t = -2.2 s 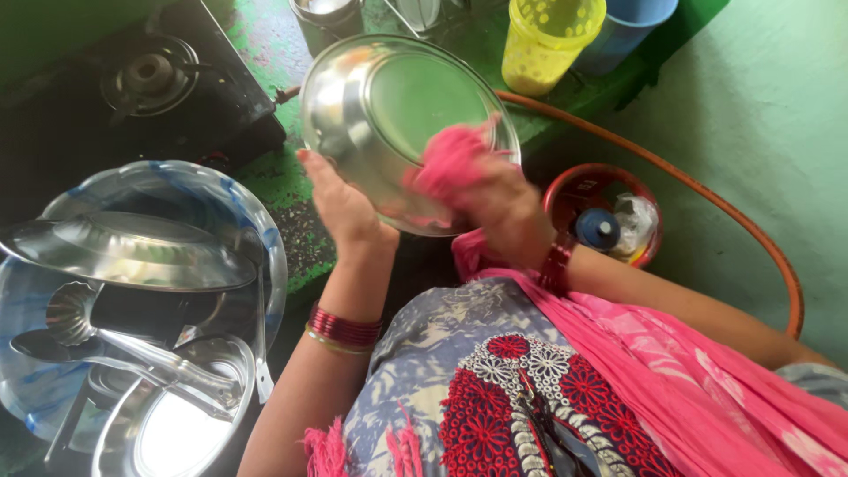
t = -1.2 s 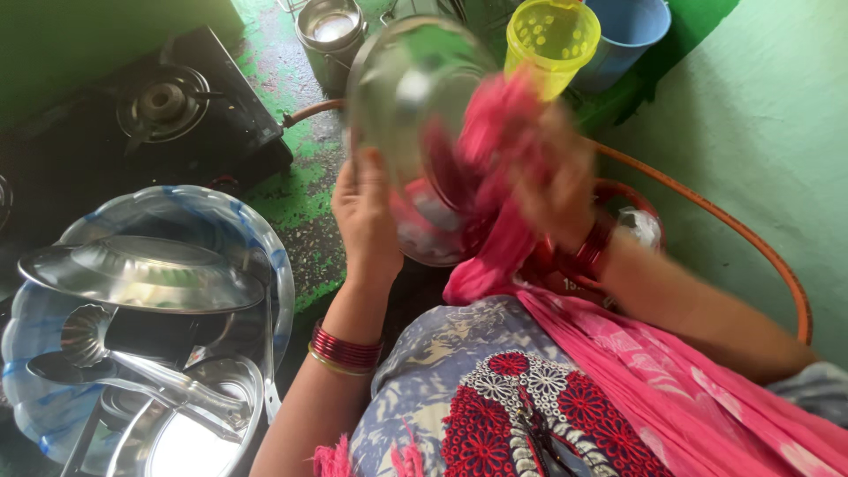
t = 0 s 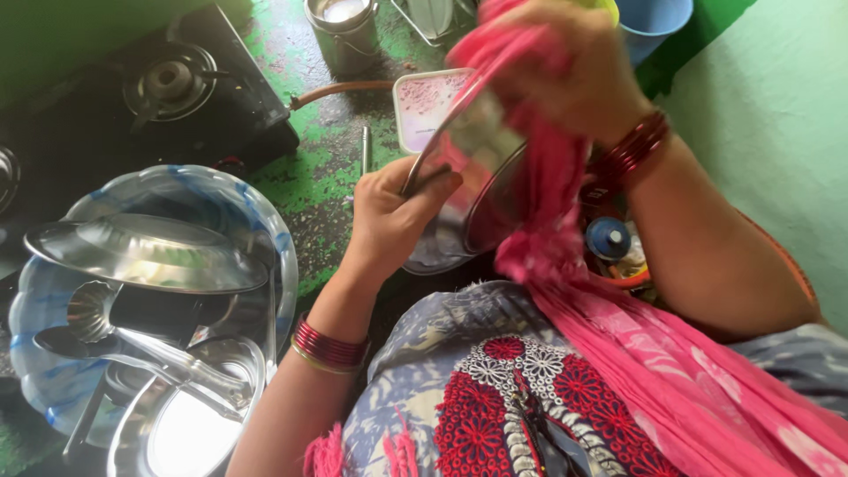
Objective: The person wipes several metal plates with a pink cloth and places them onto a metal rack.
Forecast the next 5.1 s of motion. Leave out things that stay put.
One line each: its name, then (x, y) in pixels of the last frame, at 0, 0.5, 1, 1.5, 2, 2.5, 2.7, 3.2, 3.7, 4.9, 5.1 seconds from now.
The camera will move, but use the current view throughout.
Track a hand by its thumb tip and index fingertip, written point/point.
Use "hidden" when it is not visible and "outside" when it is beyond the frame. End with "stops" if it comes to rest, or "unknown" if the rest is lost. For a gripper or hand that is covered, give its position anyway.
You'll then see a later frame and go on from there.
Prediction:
round steel plate: (477, 166) (465, 202) (495, 158) (473, 174) (452, 135) (469, 141) (423, 127) (483, 126) (431, 114) (427, 97) (448, 107)
pink cloth: (541, 133) (493, 148) (434, 163) (473, 113) (553, 102) (464, 133) (522, 104) (462, 144) (550, 174) (457, 156) (414, 166)
left hand: (452, 181)/(444, 187) (467, 190)/(455, 190) (461, 190)/(461, 182) (464, 203)/(462, 187) (344, 144)/(390, 178) (357, 153)/(405, 153) (306, 150)/(360, 129) (374, 159)/(414, 167) (326, 142)/(357, 130) (386, 152)/(399, 136) (375, 149)/(414, 131)
right hand: (494, 66)/(483, 46) (466, 121)/(448, 97) (425, 163)/(413, 134) (456, 123)/(450, 105) (579, 38)/(558, 28) (440, 114)/(421, 105) (515, 56)/(501, 44) (424, 139)/(418, 122) (578, 125)/(544, 116) (483, 189)/(475, 166) (444, 215)/(423, 178)

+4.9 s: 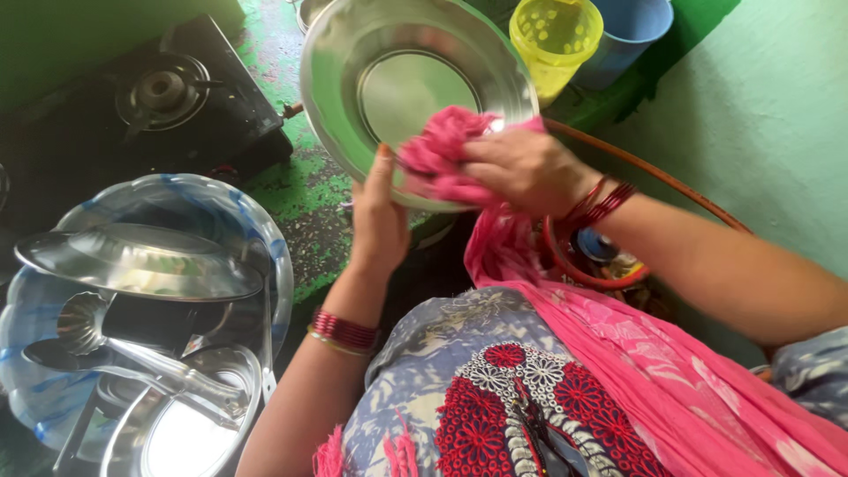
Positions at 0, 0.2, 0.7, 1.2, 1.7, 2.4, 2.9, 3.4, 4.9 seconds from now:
round steel plate: (417, 99) (438, 109) (447, 128) (435, 130) (431, 152) (459, 162) (407, 145) (420, 152) (402, 146)
pink cloth: (448, 156) (406, 168) (408, 178) (404, 178) (573, 136) (385, 182) (423, 174) (473, 113) (476, 142)
left hand: (378, 154)/(390, 138) (367, 151)/(406, 133) (372, 160)/(409, 144) (377, 168)/(412, 157) (333, 177)/(366, 150) (352, 181)/(393, 151) (307, 179)/(349, 146) (336, 180)/(367, 150) (323, 171)/(356, 139)
right hand: (474, 188)/(466, 166) (436, 215)/(415, 179) (430, 226)/(412, 206) (434, 214)/(414, 189) (609, 94)/(585, 72) (412, 238)/(372, 207) (446, 226)/(415, 186) (448, 125)/(440, 71) (462, 141)/(447, 96)

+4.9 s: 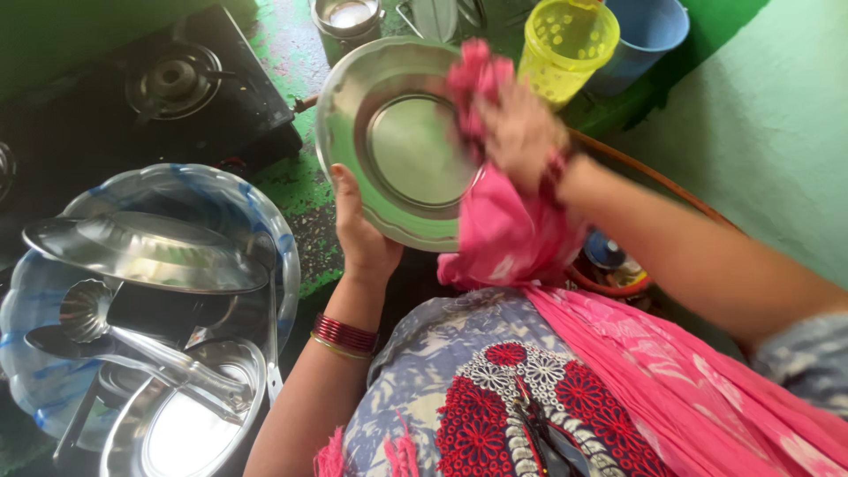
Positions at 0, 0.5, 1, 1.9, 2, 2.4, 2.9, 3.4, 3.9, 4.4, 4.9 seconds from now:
round steel plate: (417, 146) (404, 126) (453, 158) (464, 178) (443, 160) (483, 162) (451, 160) (416, 158) (403, 132) (441, 144) (419, 125)
pink cloth: (490, 146) (438, 198) (620, 131) (465, 93) (485, 104) (415, 152) (411, 166) (495, 186) (478, 164) (430, 197) (433, 178)
left hand: (338, 167)/(372, 137) (304, 161)/(348, 129) (359, 174)/(396, 147) (384, 181)/(422, 161) (358, 177)/(391, 149) (387, 177)/(422, 153) (366, 176)/(402, 152) (337, 181)/(367, 152) (306, 150)/(345, 120) (378, 170)/(435, 153) (376, 156)/(413, 137)
right hand: (476, 143)/(463, 97) (465, 219)/(447, 208) (542, 24)/(522, 6) (459, 125)/(437, 74) (480, 122)/(470, 65) (432, 204)/(403, 156) (429, 219)/(410, 177) (476, 155)/(490, 105) (482, 182)/(472, 163) (438, 220)/(418, 194) (458, 201)/(443, 176)

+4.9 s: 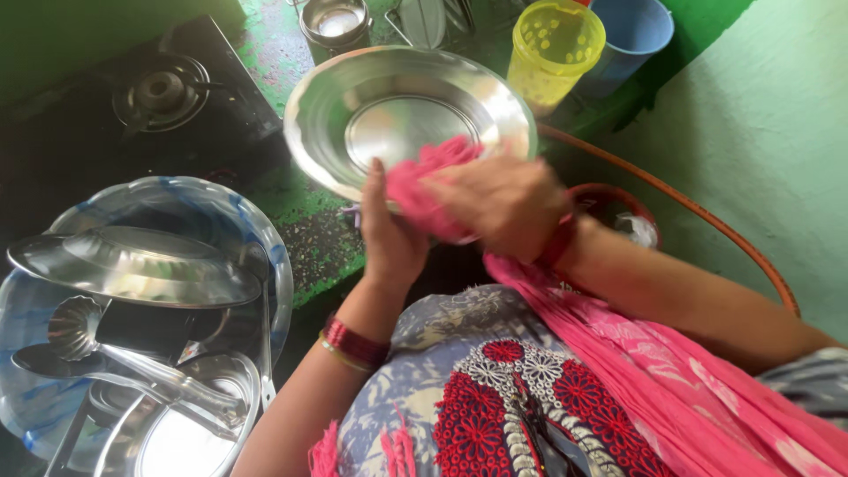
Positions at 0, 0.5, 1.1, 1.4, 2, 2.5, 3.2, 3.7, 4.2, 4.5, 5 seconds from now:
round steel plate: (411, 135) (409, 137) (399, 152) (439, 162) (459, 181) (428, 174) (458, 179) (427, 165) (454, 168) (461, 159) (415, 151)
pink cloth: (427, 188) (476, 173) (498, 223) (598, 168) (393, 175) (409, 224) (401, 191) (447, 204) (510, 167) (433, 208) (446, 195)
left hand: (369, 167)/(406, 147) (341, 164)/(376, 141) (312, 174)/(347, 147) (349, 177)/(391, 154) (368, 197)/(403, 169) (340, 198)/(395, 184) (367, 198)/(409, 171) (338, 195)/(384, 164) (373, 187)/(404, 156) (382, 180)/(414, 152) (330, 174)/(372, 141)
right hand: (452, 210)/(436, 186) (486, 189)/(469, 169) (536, 214)/(506, 189) (630, 44)/(625, 56) (430, 225)/(393, 185) (438, 259)/(407, 230) (431, 234)/(399, 195) (476, 237)/(440, 204) (499, 158)/(497, 108) (442, 239)/(421, 191) (447, 230)/(430, 188)

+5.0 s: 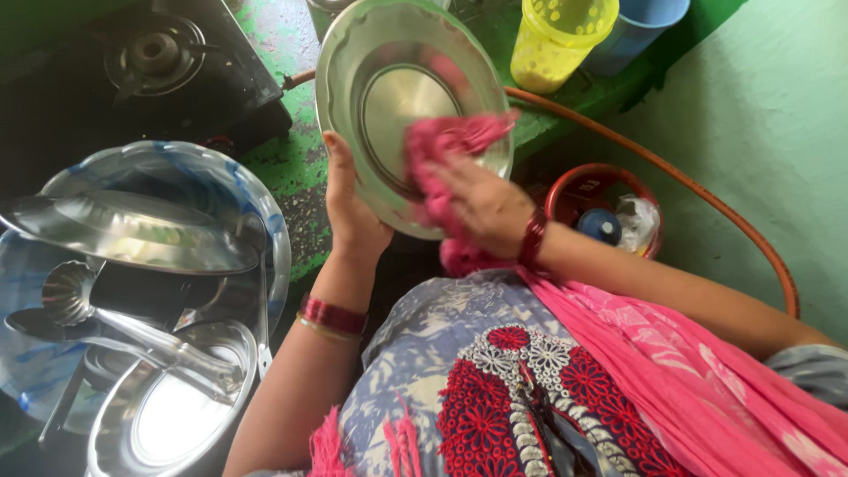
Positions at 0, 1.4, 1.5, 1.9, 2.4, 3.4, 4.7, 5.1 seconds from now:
round steel plate: (413, 117) (425, 98) (413, 85) (404, 55) (476, 143) (378, 67) (416, 89) (392, 84)
pink cloth: (444, 166) (520, 135) (501, 171) (487, 186) (612, 104) (499, 223) (418, 198) (420, 154)
left hand: (324, 137)/(369, 105) (381, 157)/(372, 107) (370, 149)/(360, 103) (384, 135)/(382, 104) (393, 147)/(397, 144) (308, 126)/(309, 111) (331, 135)/(350, 133) (355, 134)/(352, 116)
right hand: (445, 201)/(427, 157) (517, 54)/(526, 27) (513, 95)/(513, 81) (525, 115)/(502, 122) (618, 70)/(600, 50) (492, 209)/(478, 226) (429, 223)/(417, 197) (453, 174)/(446, 162)

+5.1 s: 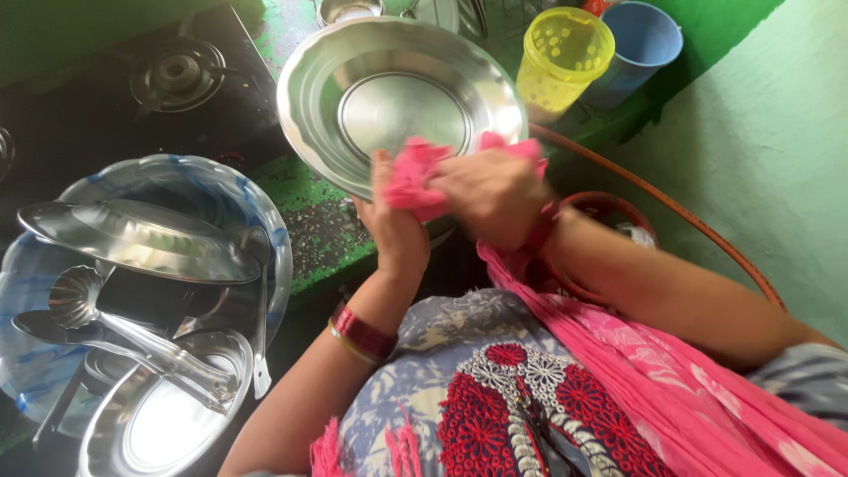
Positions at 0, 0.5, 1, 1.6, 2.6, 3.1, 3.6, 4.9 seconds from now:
round steel plate: (401, 114) (401, 124) (409, 128) (412, 146) (412, 148) (427, 161) (442, 170) (480, 202)
pink cloth: (424, 179) (464, 200) (478, 205) (547, 192) (445, 182) (483, 179) (480, 189) (514, 107)
left hand: (364, 158)/(362, 141) (347, 152)/(380, 137) (340, 151)/(370, 135) (329, 163)/(368, 143) (323, 175)/(362, 145) (344, 183)/(369, 155) (379, 188)/(396, 160) (466, 184)/(468, 152)
right hand: (455, 199)/(449, 187) (475, 176)/(470, 167) (491, 181)/(481, 170) (556, 164)/(526, 136) (449, 219)/(426, 187) (462, 151)/(455, 96) (448, 128)/(433, 79) (534, 114)/(524, 87)

